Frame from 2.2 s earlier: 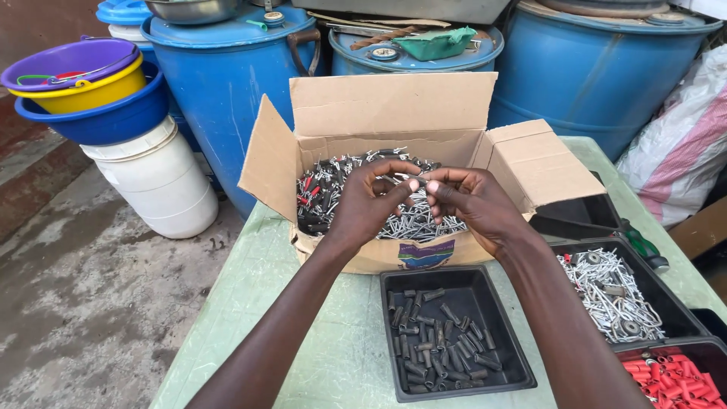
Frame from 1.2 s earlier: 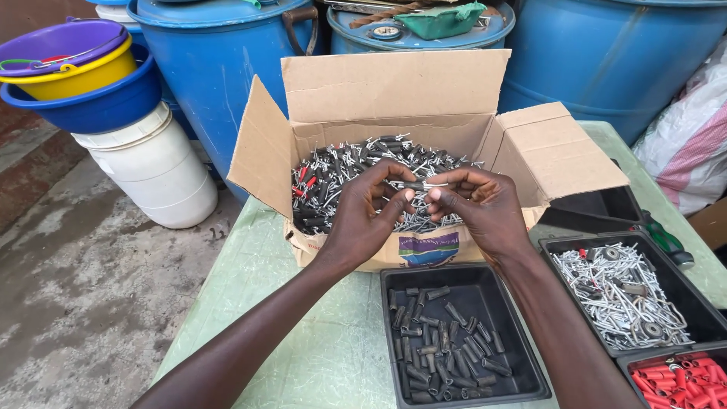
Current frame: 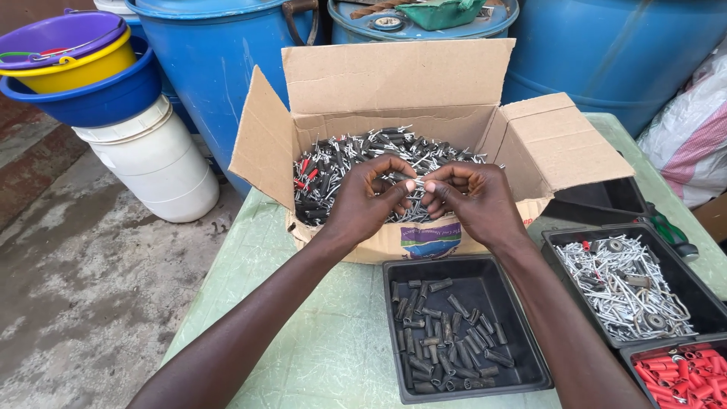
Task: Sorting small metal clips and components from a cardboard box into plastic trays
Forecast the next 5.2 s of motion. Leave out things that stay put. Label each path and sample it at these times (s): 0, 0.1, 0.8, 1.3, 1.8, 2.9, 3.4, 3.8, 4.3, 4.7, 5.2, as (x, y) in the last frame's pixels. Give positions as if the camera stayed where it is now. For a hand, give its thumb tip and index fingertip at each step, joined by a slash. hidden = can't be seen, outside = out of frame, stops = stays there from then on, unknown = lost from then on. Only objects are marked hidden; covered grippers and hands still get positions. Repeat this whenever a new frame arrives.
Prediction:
silver metal pins: (419, 182) (418, 182) (429, 164) (445, 158) (440, 153) (399, 170) hidden hidden hidden hidden hidden
left hand: (410, 183)/(415, 173) (410, 181)/(414, 172) (405, 179)/(413, 173) (405, 178)/(412, 171) (411, 184)/(417, 176) (394, 168)/(401, 165) (399, 173)/(406, 159) (399, 161)/(408, 145) (374, 187)/(385, 186) (363, 192)/(377, 203) (391, 160)/(396, 146)
right hand: (427, 186)/(421, 182) (428, 183)/(421, 181) (436, 176)/(427, 173) (440, 171)/(434, 177) (440, 165)/(433, 173) (408, 178)/(400, 170) (449, 152)/(452, 130) (429, 191)/(420, 183) (464, 225)/(431, 209) (456, 209)/(433, 196) (403, 184)/(395, 169)

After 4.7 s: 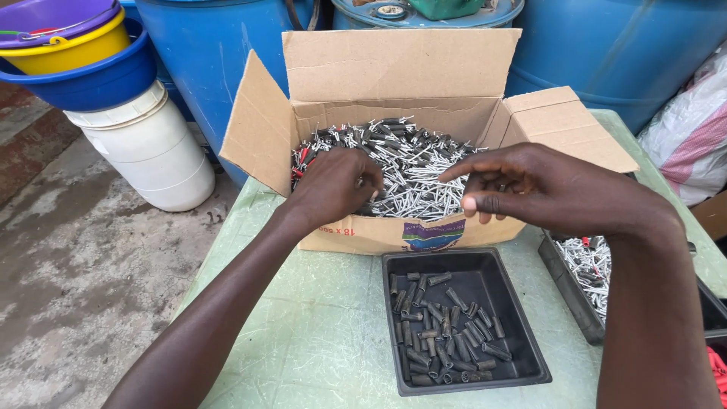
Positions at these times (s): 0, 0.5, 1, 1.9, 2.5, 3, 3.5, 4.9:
black plastic sleeve: hidden (393, 142) (397, 155) hidden hidden hidden (406, 167) hidden
left hand: (364, 183)/(379, 194) (395, 150)/(400, 136) (409, 163)/(412, 152) (390, 160)/(401, 150) (396, 162)/(405, 152) (395, 162)/(401, 152) (406, 177)/(414, 155) (355, 134)/(354, 120)
right hand: (462, 200)/(437, 188) (407, 175)/(399, 159) (410, 170)/(407, 177) (429, 161)/(423, 176) (426, 152)/(417, 158) (427, 167)/(420, 168) (409, 176)/(402, 157) (406, 148)/(406, 145)

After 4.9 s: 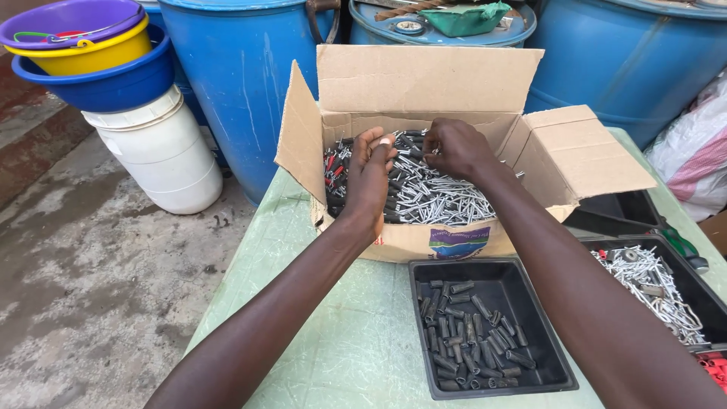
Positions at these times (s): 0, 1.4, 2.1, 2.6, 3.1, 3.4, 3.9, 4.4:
black plastic sleeve: hidden hidden hidden hidden (448, 169) (467, 181) hidden hidden
left hand: (387, 146)/(385, 132) (409, 163)/(419, 150) (409, 158)/(420, 156) (417, 151)/(423, 173) (433, 177)/(439, 161) (397, 148)/(401, 135) (381, 141)/(393, 131) (380, 137)/(394, 129)
right hand: (429, 160)/(429, 157) (472, 159)/(468, 155) (458, 164)/(459, 155) (444, 177)/(442, 150) (452, 172)/(451, 158) (482, 185)/(474, 177) (458, 158)/(449, 155) (411, 145)/(416, 139)

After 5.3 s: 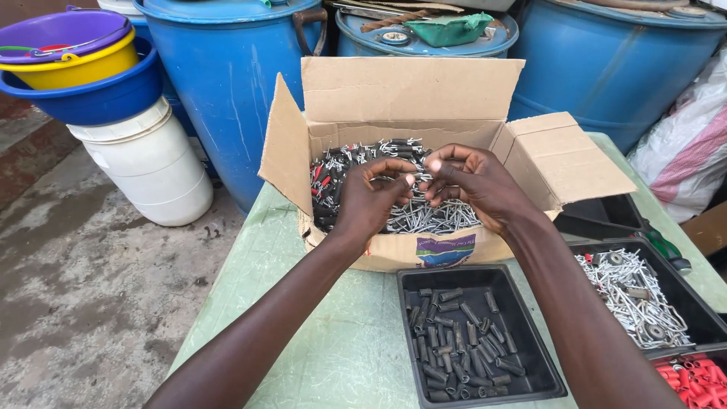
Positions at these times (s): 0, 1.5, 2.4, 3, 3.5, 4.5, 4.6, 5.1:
left hand: (414, 180)/(415, 166) (389, 162)/(403, 164) (394, 165)/(404, 158) (395, 159)/(400, 155) (360, 144)/(374, 140) (429, 185)/(429, 167) (426, 184)/(424, 165) (426, 189)/(423, 178)
right hand: (429, 167)/(425, 168) (455, 158)/(456, 151) (458, 155)/(459, 147) (434, 189)/(424, 176) (407, 210)/(395, 205) (438, 179)/(442, 174) (437, 179)/(441, 175) (436, 178)/(430, 184)

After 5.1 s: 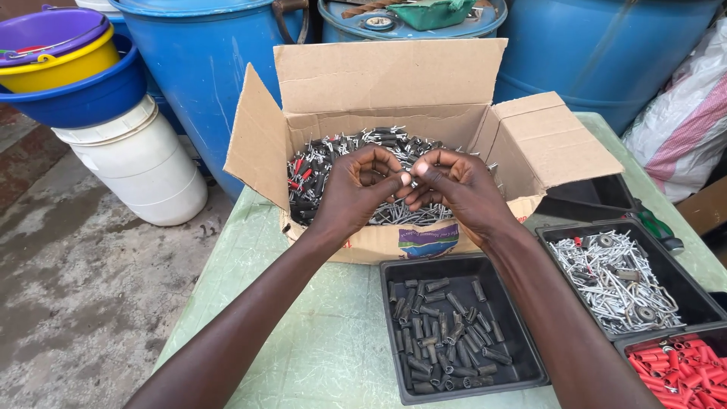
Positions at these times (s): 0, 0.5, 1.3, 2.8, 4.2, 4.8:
silver metal pins: hidden hidden hidden hidden (398, 155) (366, 146)
left hand: (405, 178)/(401, 167) (396, 170)/(392, 163) (395, 171)/(399, 158) (346, 143)/(346, 131) (397, 176)/(400, 165) (381, 158)/(380, 148)
right hand: (413, 167)/(409, 172) (409, 178)/(404, 169) (410, 176)/(411, 168) (446, 167)/(440, 183) (407, 168)/(394, 138) (391, 171)/(391, 149)

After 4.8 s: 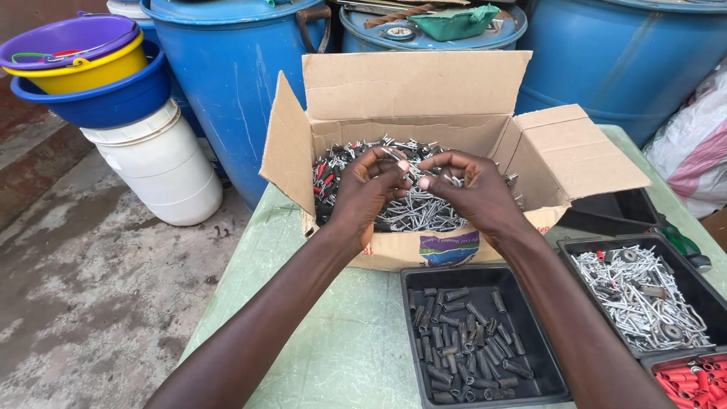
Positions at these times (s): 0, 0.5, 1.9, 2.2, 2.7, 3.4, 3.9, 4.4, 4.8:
black plastic sleeve: (411, 170) (417, 177) hidden (426, 179) hidden hidden hidden hidden hidden
silver metal pins: (392, 155) (422, 172) hidden hidden hidden hidden hidden hidden hidden
left hand: (406, 167)/(405, 157) (420, 177)/(420, 165) (404, 162)/(418, 160) (420, 172)/(415, 138) (412, 165)/(425, 154) (431, 184)/(432, 160) (428, 184)/(430, 174) (421, 173)/(429, 176) (428, 181)/(432, 171)
right hand: (417, 180)/(418, 159) (421, 180)/(421, 162) (458, 171)/(451, 149) (433, 184)/(422, 170) (460, 211)/(440, 216) (426, 179)/(420, 143) (435, 183)/(432, 165) (432, 181)/(431, 162) (435, 180)/(442, 165)

